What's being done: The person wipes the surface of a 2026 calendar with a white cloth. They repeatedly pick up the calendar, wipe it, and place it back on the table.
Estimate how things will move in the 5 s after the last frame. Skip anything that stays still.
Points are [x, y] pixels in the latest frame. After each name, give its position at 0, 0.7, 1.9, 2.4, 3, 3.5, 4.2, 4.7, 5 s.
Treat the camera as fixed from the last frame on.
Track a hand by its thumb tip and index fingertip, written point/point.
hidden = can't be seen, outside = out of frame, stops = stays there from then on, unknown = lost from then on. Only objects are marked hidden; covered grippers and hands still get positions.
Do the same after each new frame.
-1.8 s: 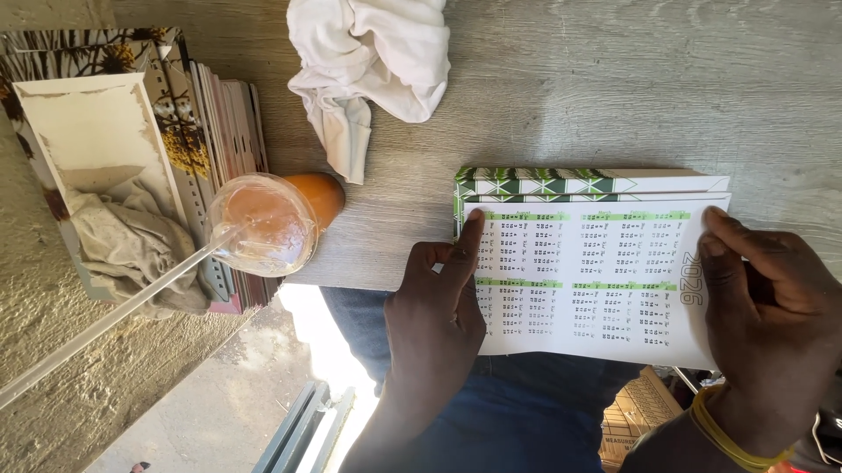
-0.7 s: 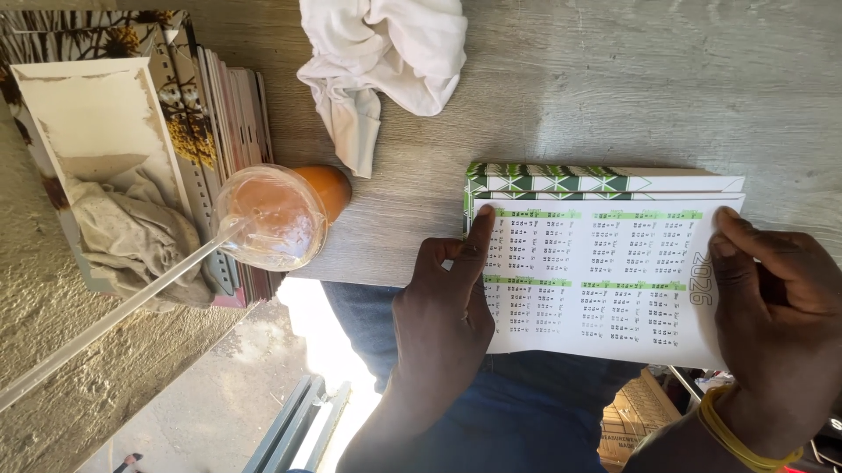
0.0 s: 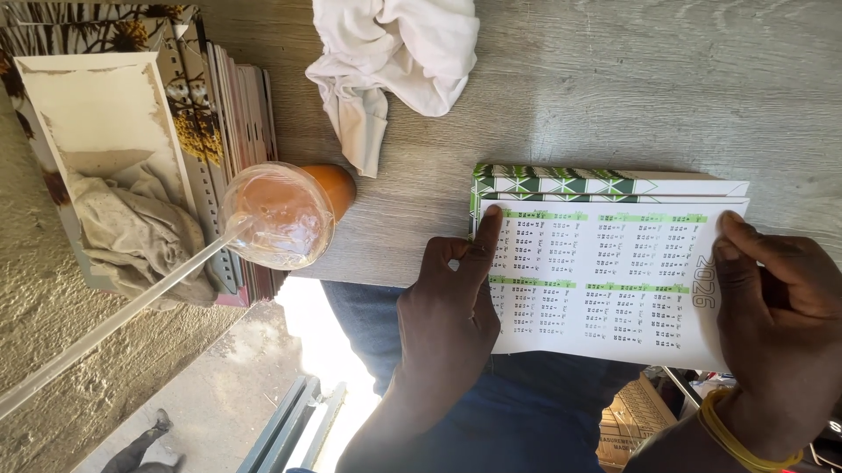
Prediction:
white cloth: [391, 60] [391, 60] [391, 60] [391, 60] [432, 67] hidden outside outside [618, 295]
green and white 2026 calendar: [605, 273] [601, 273] [592, 264] stops
left hand: [464, 290]/[490, 214] [466, 275]/[491, 211] [479, 262]/[485, 211] [482, 268]/[483, 212] [474, 88]/[448, 71] unknown
right hand: [726, 244]/[734, 222] [726, 241]/[738, 217] [679, 390]/[647, 366] [418, 427]/[408, 367] outside/[468, 471] outside outside outside [592, 259]/[610, 230]

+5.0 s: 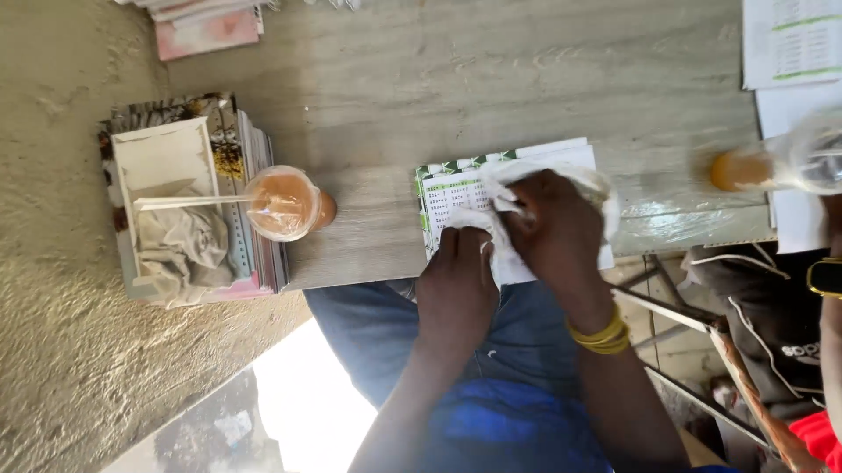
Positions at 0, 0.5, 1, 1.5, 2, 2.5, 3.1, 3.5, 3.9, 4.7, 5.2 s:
white cloth: [520, 210] [502, 199] [542, 237] [571, 212] [573, 233] [577, 244] [493, 246] [524, 246] [500, 246] [499, 234] [480, 237]
left hand: [487, 242]/[483, 237] [471, 241]/[477, 244] [489, 251]/[500, 235] [544, 212]/[544, 224] [531, 235]/[545, 228] [542, 224]/[544, 222] [467, 220]/[470, 220] [449, 223]/[463, 220] [436, 261]/[447, 250] [427, 222]/[437, 216] [450, 249]/[455, 256]
right hand: [508, 209]/[513, 187] [487, 190]/[493, 174] [582, 218]/[583, 203] [577, 153]/[599, 166] [602, 228]/[603, 222] [603, 248]/[611, 246] [512, 277]/[518, 258] [562, 222]/[584, 251] [518, 204]/[546, 220] [518, 202]/[544, 215] [427, 200]/[438, 194]

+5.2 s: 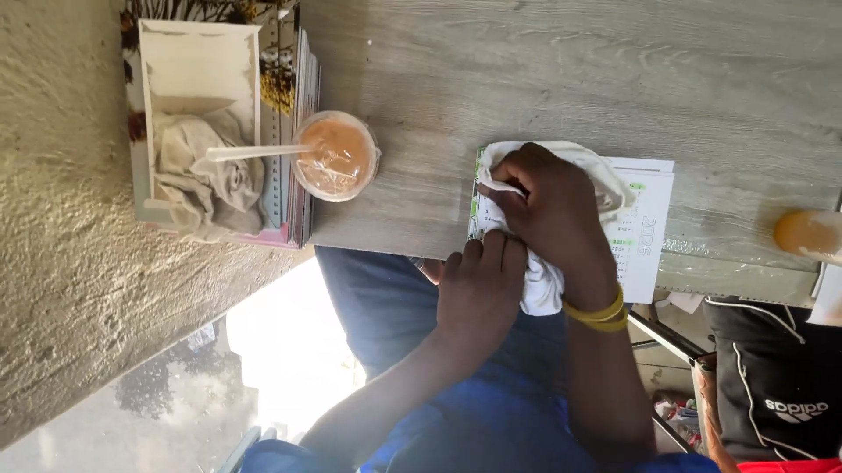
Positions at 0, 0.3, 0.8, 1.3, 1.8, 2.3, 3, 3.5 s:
white cloth: [539, 250] [601, 272] [551, 248] [587, 197] [550, 245] [575, 239] [556, 217] [567, 248]
left hand: [502, 252]/[505, 261] [498, 250]/[506, 261] [503, 248]/[507, 257] [549, 138]/[555, 142] [488, 215]/[485, 219] [515, 217]/[520, 221] [484, 177]/[482, 184] [501, 235]/[509, 241]
right hand: [488, 193]/[502, 188] [611, 192]/[636, 198] [510, 187]/[517, 180] [624, 173]/[639, 183] [635, 179]/[650, 188] [638, 187]/[649, 189] [630, 171]/[643, 190] [629, 174]/[643, 187]

